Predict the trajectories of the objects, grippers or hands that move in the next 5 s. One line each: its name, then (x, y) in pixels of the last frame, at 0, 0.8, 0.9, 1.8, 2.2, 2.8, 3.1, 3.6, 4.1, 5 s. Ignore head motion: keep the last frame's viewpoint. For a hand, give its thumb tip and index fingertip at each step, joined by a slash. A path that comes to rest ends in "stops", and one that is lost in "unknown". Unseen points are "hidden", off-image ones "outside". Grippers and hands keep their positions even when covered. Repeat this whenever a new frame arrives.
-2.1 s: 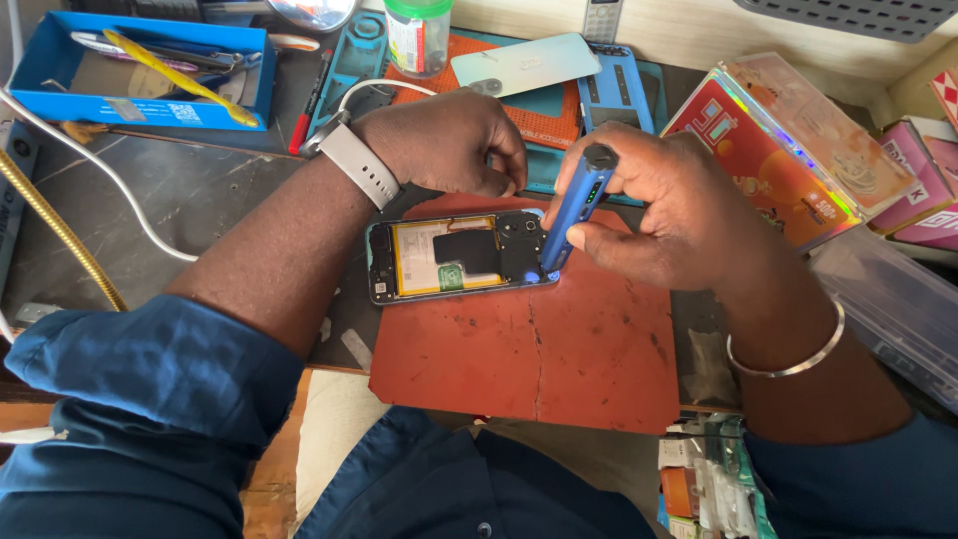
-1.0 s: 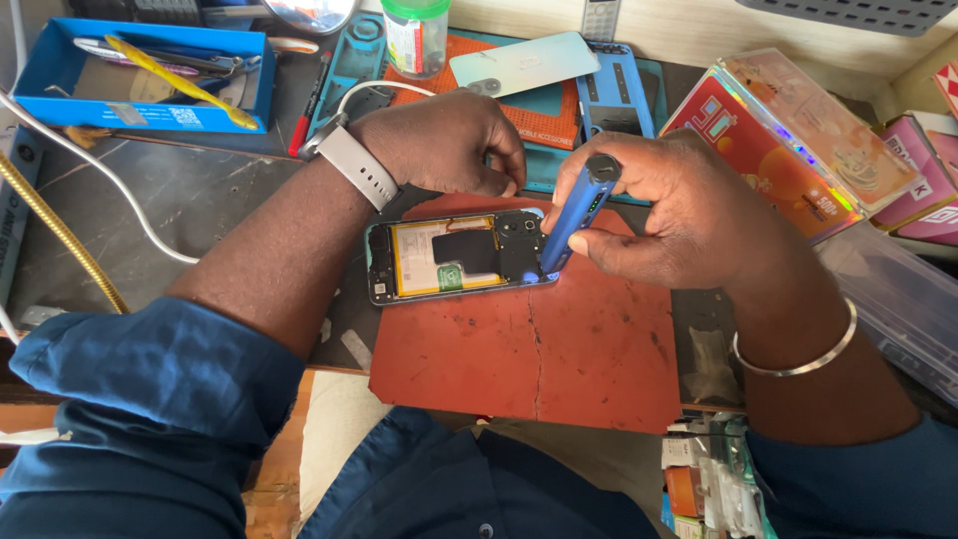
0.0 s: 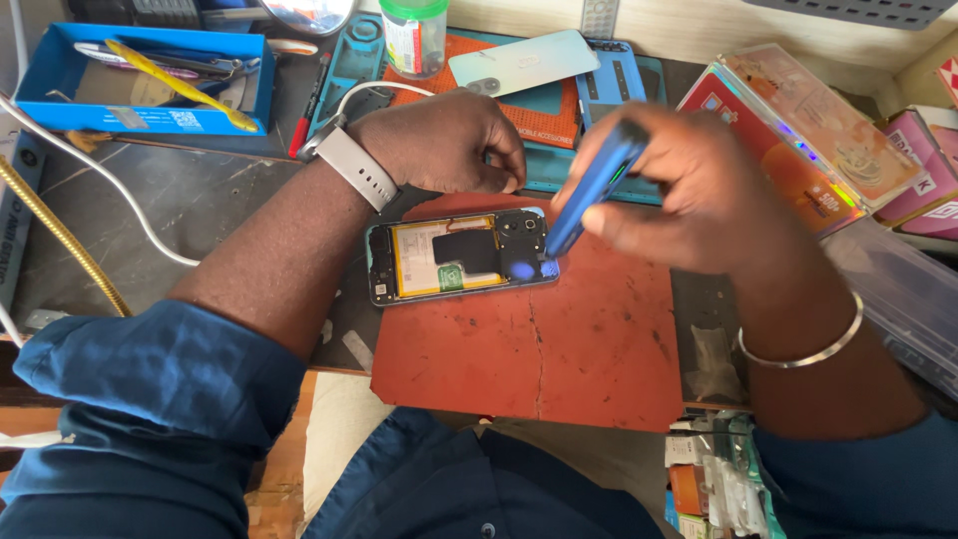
opened smartphone with exposed battery: (463, 256) (463, 256) (463, 256) (463, 256) (463, 256) (463, 256) (463, 256) (471, 264) (470, 202) (546, 125)
blue electric screwdriver: (594, 190) (590, 189) (583, 193) (578, 198) (576, 203) (593, 183) (609, 145) (602, 162) (606, 157) (607, 124)
left hand: (507, 185)/(516, 181) (521, 194)/(513, 185) (519, 194)/(510, 183) (522, 196)/(511, 185) (519, 195)/(511, 182) (522, 197)/(513, 185) (528, 205)/(502, 191) (468, 320)/(466, 223) (479, 249)/(458, 173) (517, 149)/(526, 132)
right hand: (593, 219)/(586, 185) (594, 212)/(582, 176) (590, 218)/(576, 183) (583, 220)/(571, 187) (582, 226)/(568, 196) (596, 208)/(580, 188) (601, 151)/(590, 115) (589, 169)/(615, 139) (596, 159)/(620, 139) (591, 141)/(618, 141)

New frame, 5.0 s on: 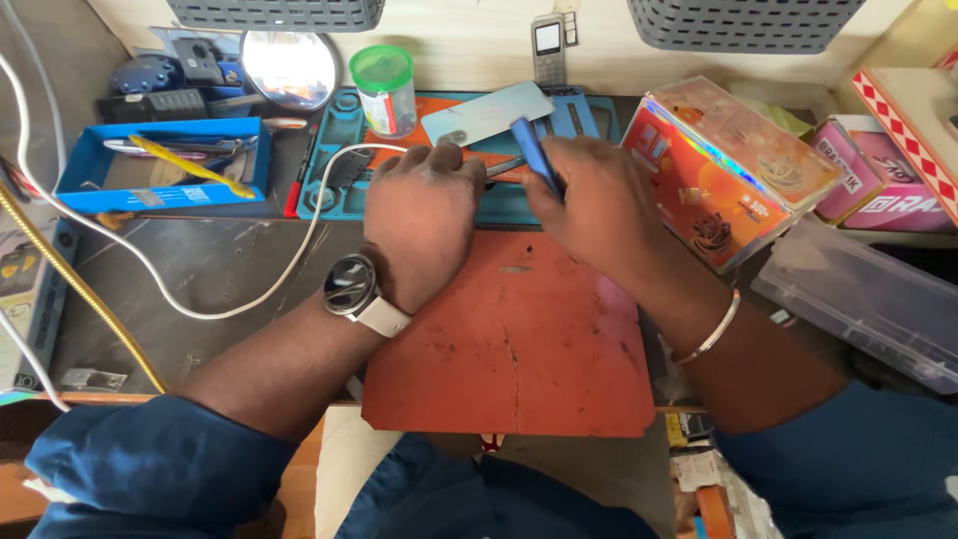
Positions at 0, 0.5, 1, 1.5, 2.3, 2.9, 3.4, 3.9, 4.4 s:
opened smartphone with exposed battery: (486, 169) (476, 166) (467, 154) (456, 151) (475, 190) (467, 164) (464, 165) (429, 151) (446, 171)
blue electric screwdriver: (539, 162) (541, 139) (566, 114) (569, 135) (550, 159) (523, 146) (540, 125) (564, 128) (577, 98)
left hand: (462, 194)/(468, 179) (446, 185)/(454, 173) (434, 175)/(444, 166) (445, 153)/(442, 127) (477, 162)/(512, 159) (449, 210)/(475, 124) (451, 211)/(480, 125) (442, 145)/(465, 128) (364, 83)/(494, 124)
right hand: (528, 178)/(552, 175) (530, 163)/(540, 133) (549, 127)/(569, 122) (530, 155)/(539, 141) (519, 166)/(522, 160) (528, 177)/(521, 143) (538, 158)/(531, 133) (540, 153)/(549, 139) (559, 122)/(568, 104)

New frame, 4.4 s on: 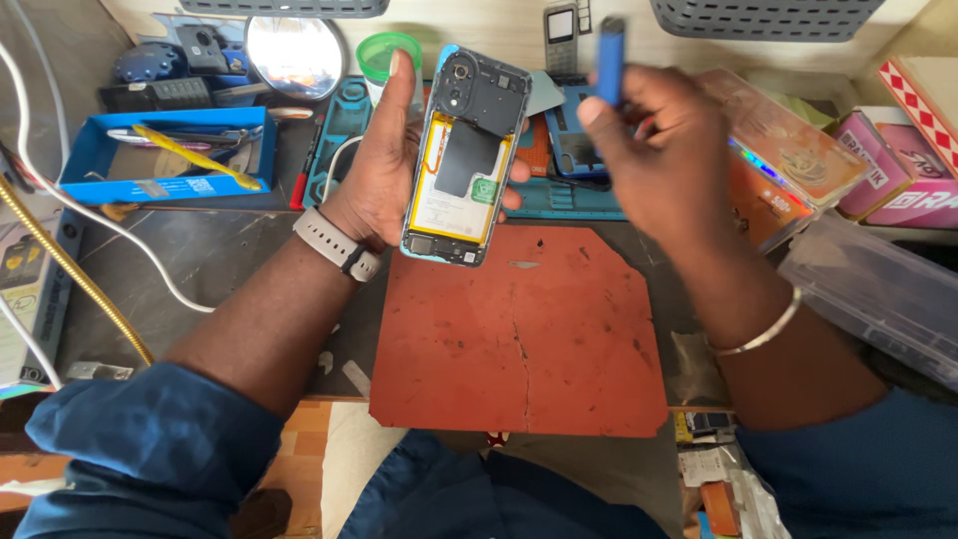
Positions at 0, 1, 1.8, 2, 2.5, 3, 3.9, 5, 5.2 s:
opened smartphone with exposed battery: (465, 156) (399, 120) (385, 116) (385, 114) (387, 117) (392, 117) stops
blue electric screwdriver: (609, 82) (559, 148) (552, 152) (553, 150) (544, 152) (542, 152) (561, 139) stops
left hand: (385, 58)/(519, 108) (297, 43)/(411, 60) (290, 46)/(403, 56) (288, 48)/(402, 56) (295, 48)/(405, 59) (298, 56)/(411, 68) (354, 68)/(457, 86) (396, 76)/(456, 98) (375, 73)/(453, 95)
right hand: (588, 107)/(598, 88) (546, 156)/(559, 131) (534, 163)/(535, 143) (543, 163)/(536, 145) (536, 162)/(530, 150) (531, 168)/(533, 152) (548, 156)/(550, 131) stops

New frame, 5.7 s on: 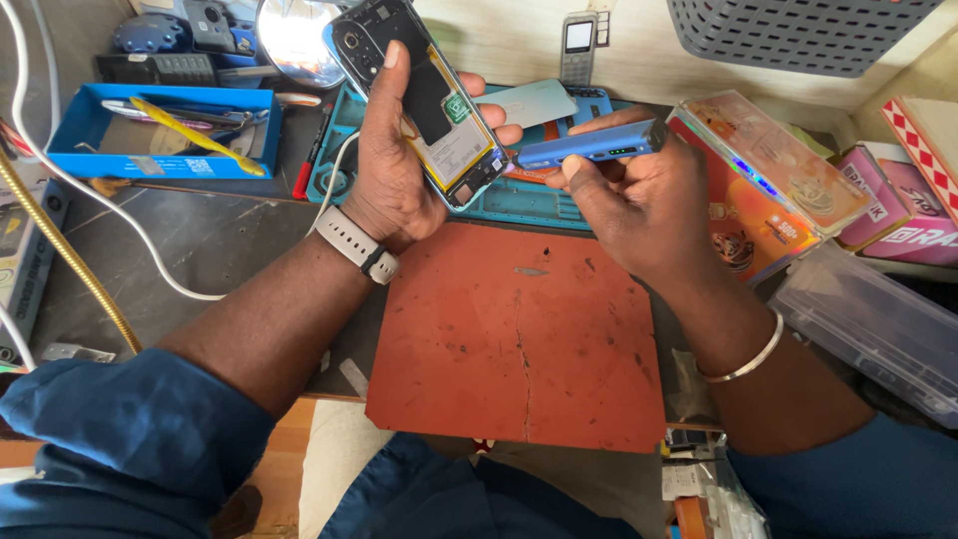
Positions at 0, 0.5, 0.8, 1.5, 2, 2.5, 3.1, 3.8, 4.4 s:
left hand: (386, 51)/(478, 86) (388, 56)/(480, 91) (390, 57)/(480, 88) (397, 58)/(481, 88) (397, 54)/(481, 87) (393, 44)/(479, 85) (414, 69)/(468, 92) (473, 116)/(490, 91) (477, 128)/(486, 78)
right hand: (575, 161)/(576, 139) (567, 162)/(574, 142) (562, 163)/(569, 144) (567, 162)/(571, 143) (576, 158)/(580, 141) (560, 169)/(561, 153) (561, 168)/(561, 157) (569, 158)/(575, 138) (579, 154)/(589, 134)

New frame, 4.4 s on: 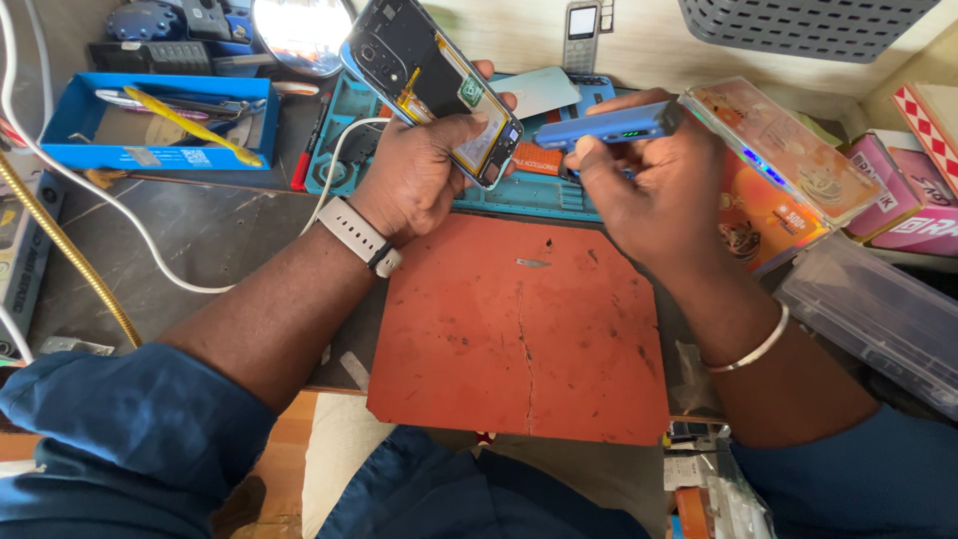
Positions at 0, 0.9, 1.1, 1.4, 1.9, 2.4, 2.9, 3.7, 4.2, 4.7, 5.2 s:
right hand: (583, 144)/(593, 124) (579, 148)/(581, 127) (579, 149)/(584, 126) (579, 149)/(583, 127) (579, 148)/(577, 132) (573, 151)/(575, 134) (572, 150)/(573, 133) (589, 143)/(589, 131) (581, 143)/(580, 136) stops

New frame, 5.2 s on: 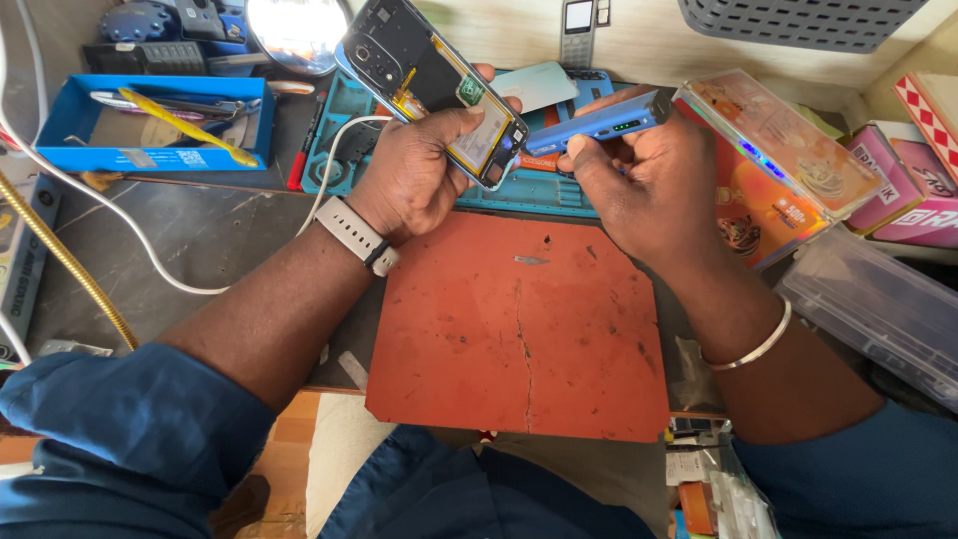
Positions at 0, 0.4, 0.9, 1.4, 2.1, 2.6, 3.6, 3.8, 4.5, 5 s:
blue electric screwdriver: (594, 126) (589, 125) (593, 122) (602, 115) (601, 116) (609, 113) (608, 113) (611, 113) (592, 124) (591, 126)
left hand: (470, 109)/(491, 71) (469, 111)/(487, 74) (471, 98)/(505, 86) (505, 138)/(522, 135) (492, 132)/(508, 123) (490, 132)/(506, 97) (487, 130)/(509, 106) (486, 127)/(511, 118) stops
right hand: (579, 140)/(573, 135) (572, 143)/(575, 122) (577, 140)/(581, 120) (581, 132)/(589, 119) (586, 130)/(597, 101) (590, 129)/(598, 102) (586, 130)/(594, 106) (590, 130)/(600, 105) (576, 138)/(576, 126) (574, 144)/(581, 126)

